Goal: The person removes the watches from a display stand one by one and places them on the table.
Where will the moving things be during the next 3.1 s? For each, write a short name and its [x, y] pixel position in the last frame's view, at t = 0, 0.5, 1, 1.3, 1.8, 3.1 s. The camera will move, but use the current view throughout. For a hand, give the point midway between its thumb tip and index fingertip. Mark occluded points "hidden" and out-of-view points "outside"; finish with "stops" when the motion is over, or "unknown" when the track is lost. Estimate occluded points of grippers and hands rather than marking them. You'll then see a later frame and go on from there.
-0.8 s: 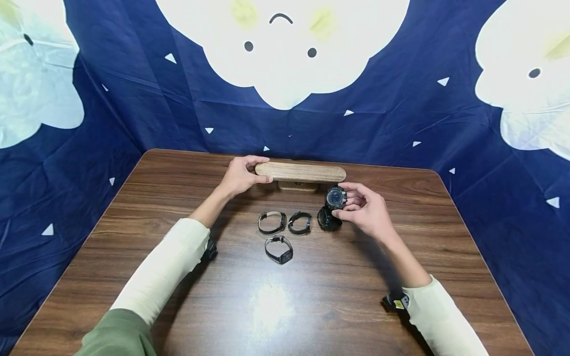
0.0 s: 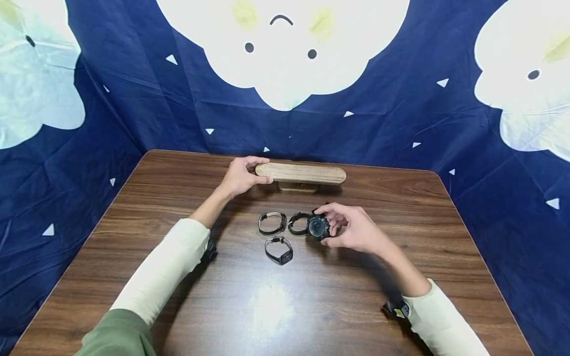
black round-faced watch: [318, 226] [314, 242] [314, 249] [313, 250] [313, 249] hidden
right hand: [312, 230] [308, 245] stops

